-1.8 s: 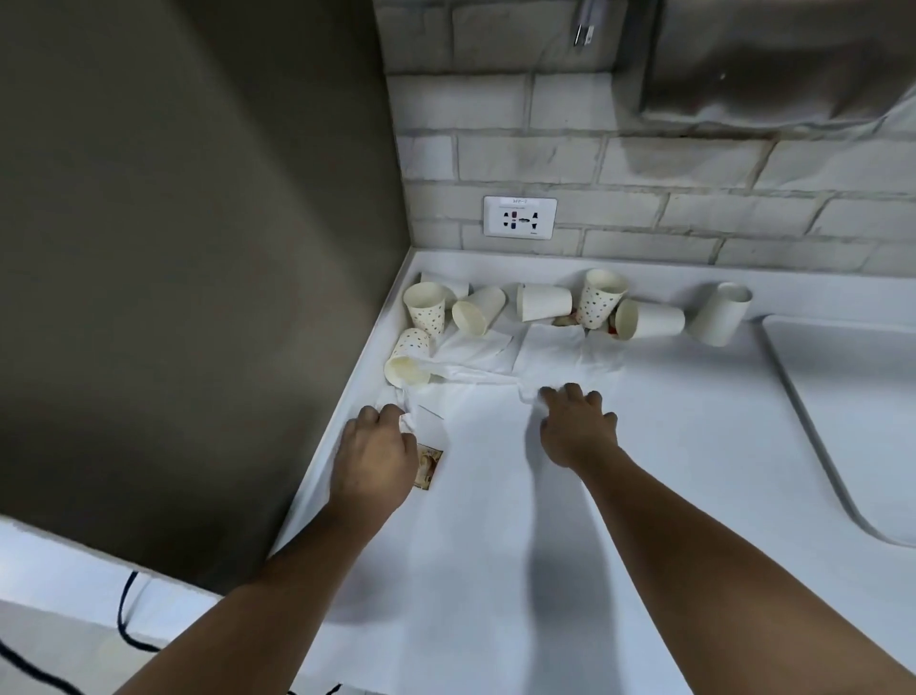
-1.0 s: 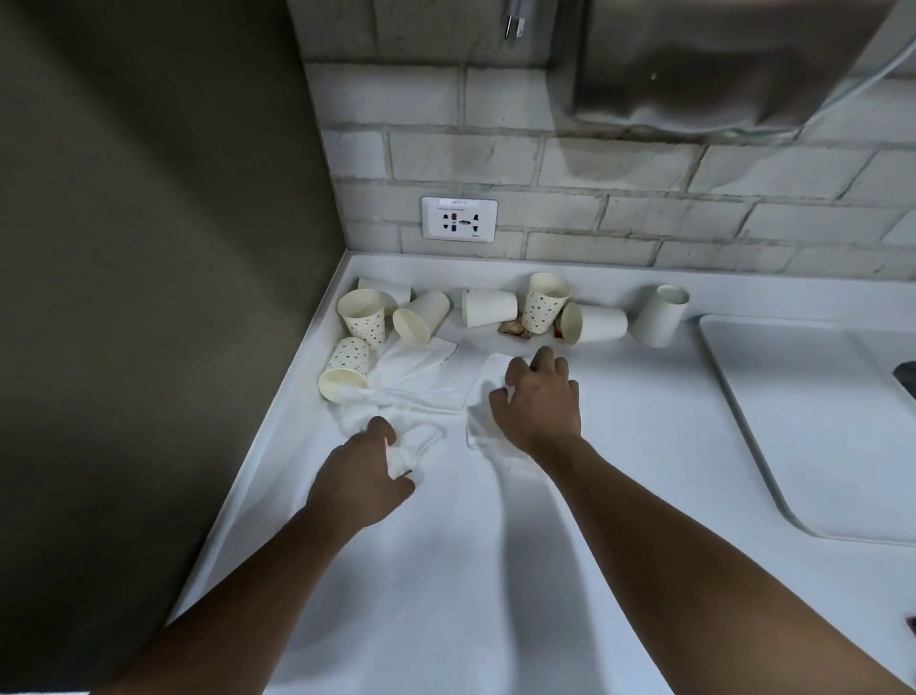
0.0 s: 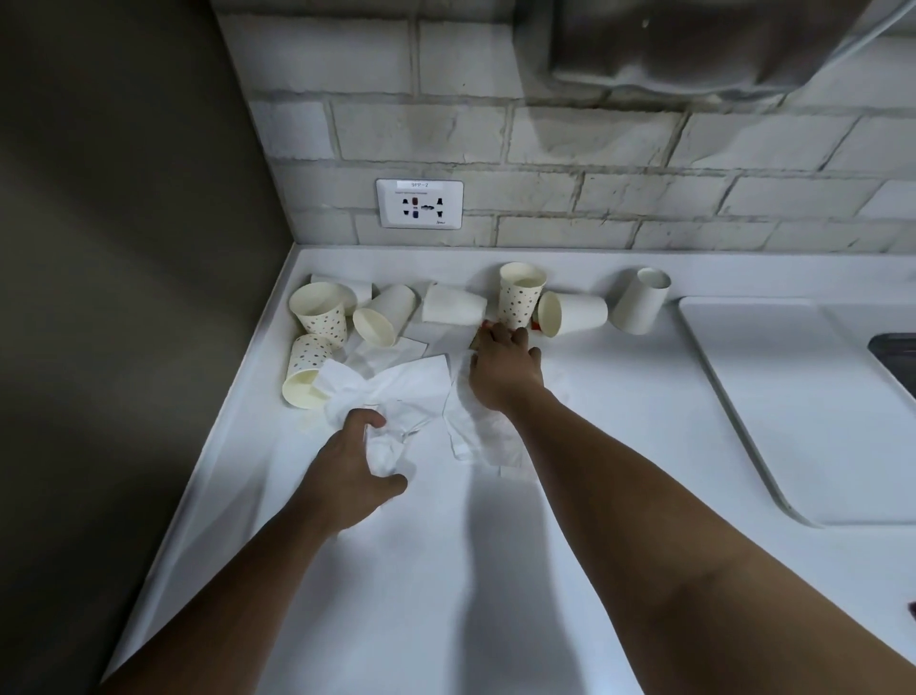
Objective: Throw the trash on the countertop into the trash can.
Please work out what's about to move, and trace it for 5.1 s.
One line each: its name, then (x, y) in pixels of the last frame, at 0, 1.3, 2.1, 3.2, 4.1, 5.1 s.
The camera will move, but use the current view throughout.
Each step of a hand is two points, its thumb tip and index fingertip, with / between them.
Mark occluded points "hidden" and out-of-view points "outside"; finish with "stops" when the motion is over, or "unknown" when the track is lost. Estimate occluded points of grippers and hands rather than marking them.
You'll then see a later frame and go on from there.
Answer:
crumpled white tissues: (384, 446) (392, 448) (388, 464) outside outside hidden
white paper napkins: (484, 424) (508, 431) (522, 440) outside outside outside
brown snack wrapper: (484, 334) (459, 426) (532, 455) outside hidden hidden
left hand: (403, 479)/(383, 428) (402, 482)/(383, 429) (383, 428)/(397, 423) outside outside outside
right hand: (478, 357)/(487, 334) (454, 422)/(473, 393) (534, 447)/(552, 437) outside outside outside

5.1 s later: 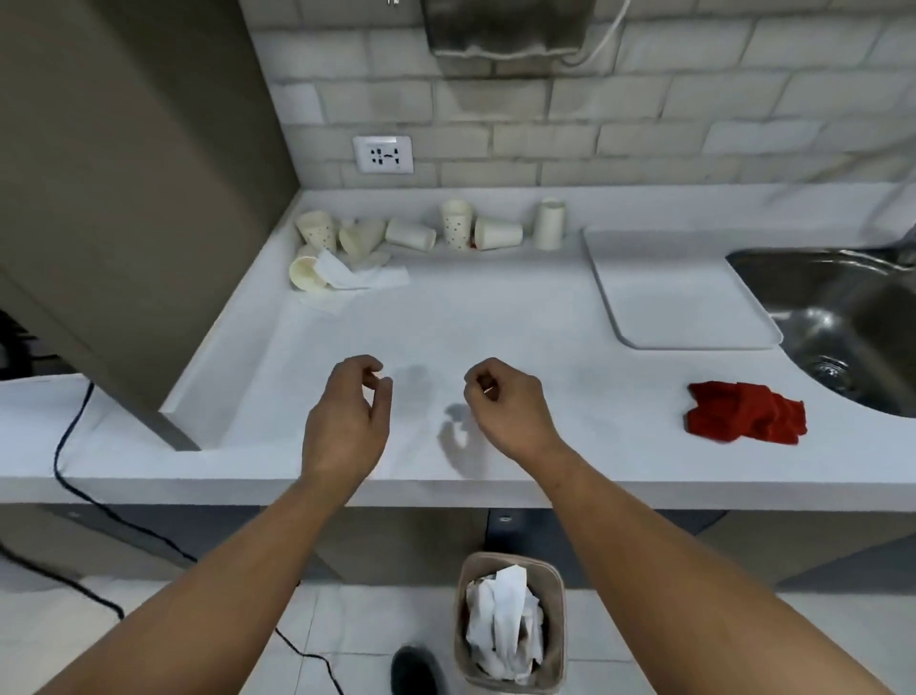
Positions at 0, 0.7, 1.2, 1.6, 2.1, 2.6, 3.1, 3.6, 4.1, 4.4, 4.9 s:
polka-dot paper cup: (458, 224) (458, 224) (458, 224) (458, 224) (458, 224) (450, 231) (377, 254) (365, 260) stops
white tissue sheets: (358, 274) (358, 274) (362, 280) (385, 256) (383, 268) (377, 266) (351, 227) (334, 235) stops
red and brown wrapper: (474, 244) (474, 244) (474, 244) (474, 244) (474, 244) (474, 244) (474, 244) (479, 235) (492, 246) (505, 248) (475, 234)
left hand: (384, 381)/(377, 369) (326, 297)/(324, 290) (346, 299)/(343, 298) (359, 249)/(356, 253) (377, 254)/(366, 244) (364, 255)/(368, 249) (394, 246)/(376, 237) (381, 253)/(356, 243) stops
right hand: (472, 387)/(465, 389) (381, 291)/(381, 267) (388, 280)/(388, 272) (418, 253)/(417, 244) (411, 251)/(402, 238) (452, 231)/(458, 226) (394, 234)/(389, 230) (466, 245)/(474, 232) (466, 257)/(471, 248) (477, 265)/(478, 251) (483, 262)/(486, 257)

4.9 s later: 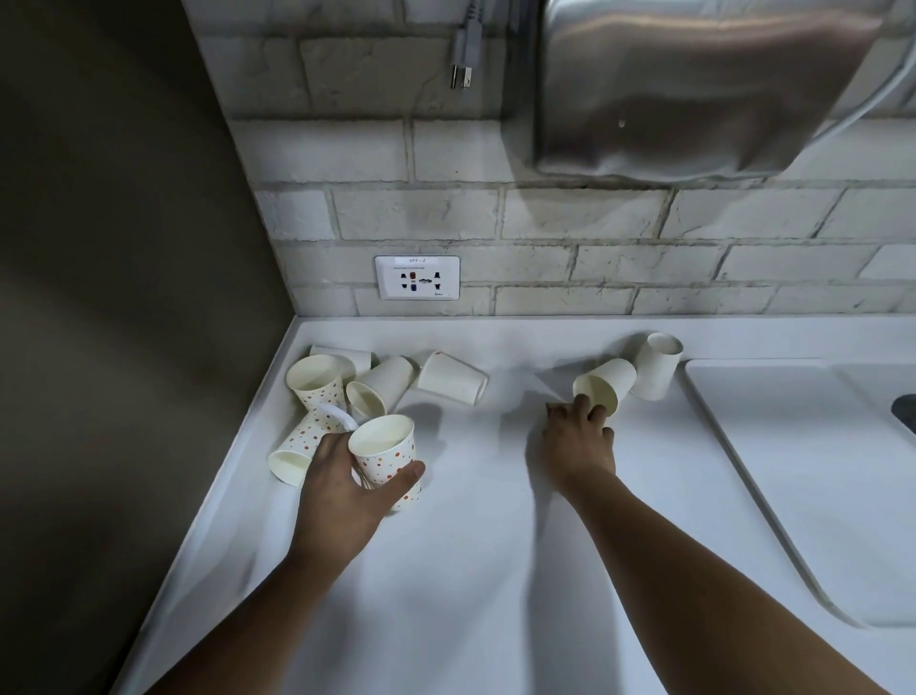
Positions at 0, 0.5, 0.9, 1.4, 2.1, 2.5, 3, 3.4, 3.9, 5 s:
white paper cup: (452, 378) (452, 378) (452, 378) (429, 397) (563, 508) outside outside outside hidden hidden
polka-dot paper cup: (386, 457) (378, 456) (360, 458) (357, 462) (419, 557) outside outside outside hidden hidden
white tissue sheets: (338, 416) (329, 415) (309, 419) (307, 424) (351, 507) outside outside outside outside hidden
red and brown wrapper: (537, 375) (495, 356) (460, 340) (438, 391) (612, 529) outside outside outside hidden hidden
left hand: (418, 468)/(383, 445) (411, 467)/(375, 442) (392, 471)/(353, 441) (392, 474)/(352, 442) (461, 572)/(409, 540) outside outside outside outside outside/(358, 669)
right hand: (563, 432)/(561, 416) (555, 433)/(551, 413) (488, 365)/(468, 335) (440, 420)/(445, 382) (556, 549)/(579, 498) outside outside outside outside outside/(554, 673)

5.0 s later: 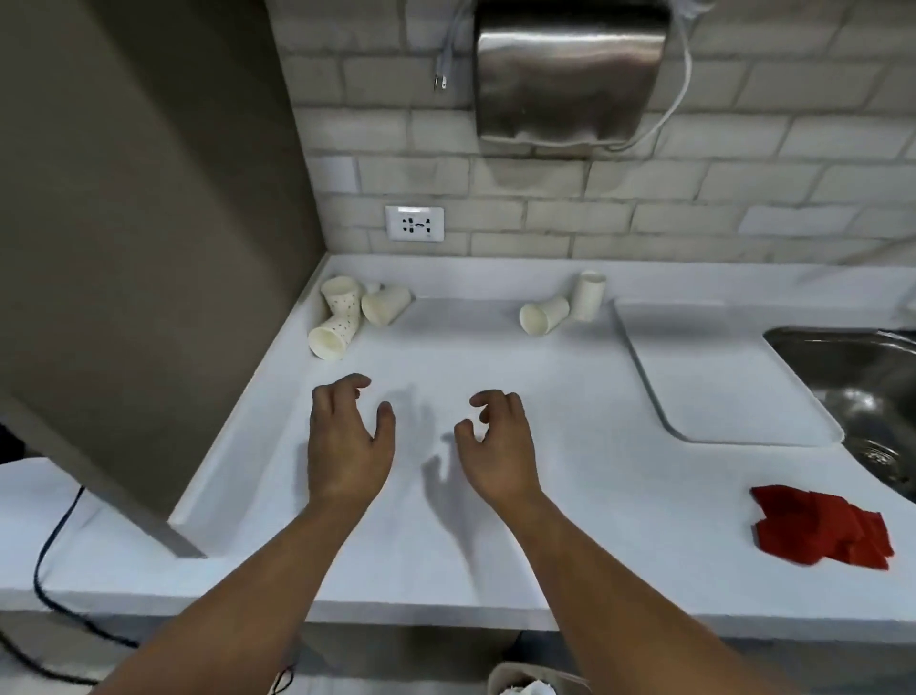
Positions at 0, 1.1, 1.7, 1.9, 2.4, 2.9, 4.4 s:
polka-dot paper cup: (334, 334) (334, 334) (339, 334) (335, 338) (339, 331) (379, 328) (517, 691)
white paper cup: (386, 304) (386, 304) (386, 304) (384, 300) (403, 291) (472, 305) outside
left hand: (383, 406)/(366, 384) (353, 343)/(342, 332) (328, 328)/(334, 316) (324, 331)/(332, 321) (325, 323)/(334, 311) (379, 316)/(376, 310) outside
right hand: (467, 423)/(471, 405) (410, 352)/(412, 323) (386, 332)/(375, 301) (384, 333)/(376, 302) (414, 318)/(418, 291) (467, 302)/(486, 305) outside

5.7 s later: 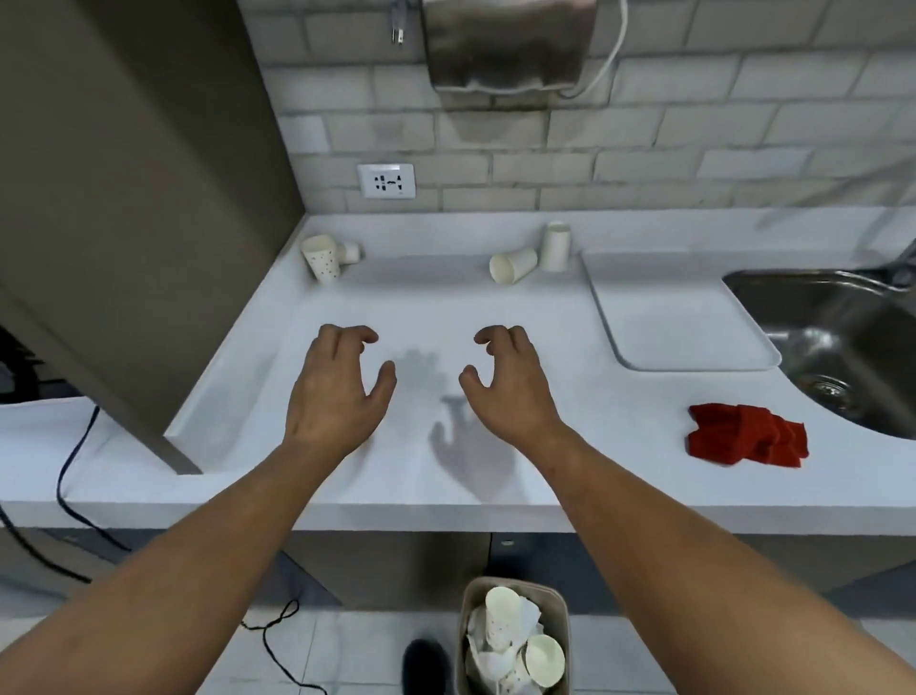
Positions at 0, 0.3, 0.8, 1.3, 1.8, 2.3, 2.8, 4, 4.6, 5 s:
polka-dot paper cup: (322, 258) (322, 258) (322, 258) (322, 252) (316, 259) (313, 260) (330, 259) (507, 525) (505, 582) (505, 582)
white paper cup: (348, 252) (348, 252) (348, 252) (348, 252) (348, 252) (337, 243) (388, 252) (598, 514) (574, 638) (551, 642)
left hand: (386, 363)/(369, 338) (348, 294)/(331, 266) (324, 262)/(314, 239) (327, 256)/(325, 247) (314, 252)/(315, 247) (306, 252)/(309, 247) (328, 249)/(323, 249) (524, 522)/(505, 470) (520, 602)/(506, 550) (514, 603)/(506, 552)
right hand: (470, 368)/(476, 341) (422, 303)/(432, 275) (383, 272)/(390, 244) (380, 275)/(382, 248) (348, 261)/(339, 231) (334, 254)/(316, 237) (375, 254)/(391, 225) (574, 528)/(622, 466) (559, 668)/(580, 609) (540, 668)/(560, 607)

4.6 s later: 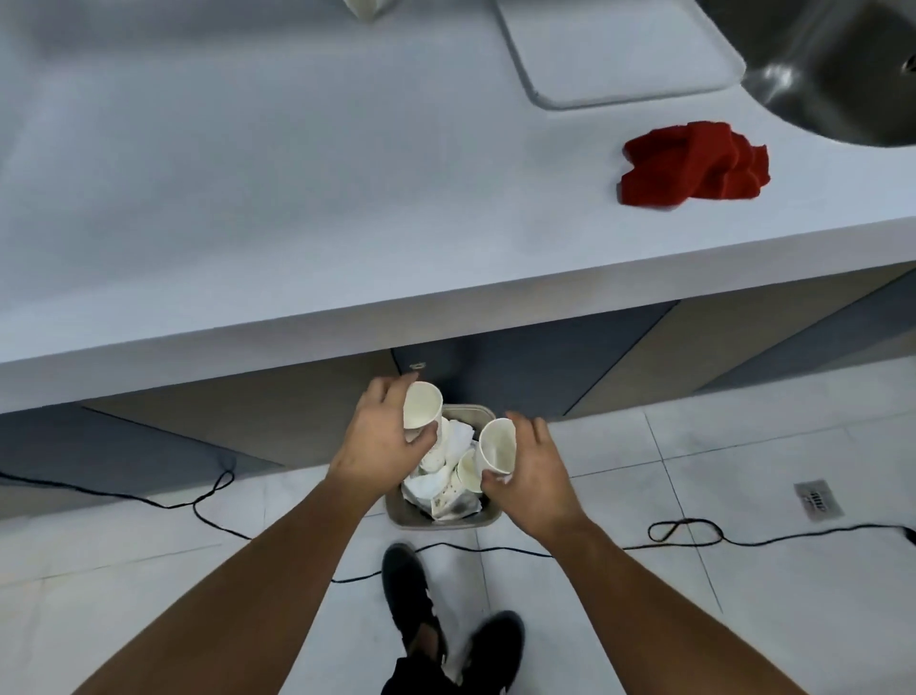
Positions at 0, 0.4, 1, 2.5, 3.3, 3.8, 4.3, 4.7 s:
white paper cup: (498, 447) (480, 455) (464, 481) hidden hidden hidden hidden hidden
white paper cup: (366, 7) (366, 7) (366, 7) (366, 7) outside (308, 6) outside (319, 20)
left hand: (433, 423)/(413, 373) (438, 428)/(424, 380) (429, 393)/(426, 377) outside outside outside outside outside
right hand: (483, 478)/(503, 417) (471, 481)/(488, 422) (458, 418)/(466, 374) outside outside outside outside outside

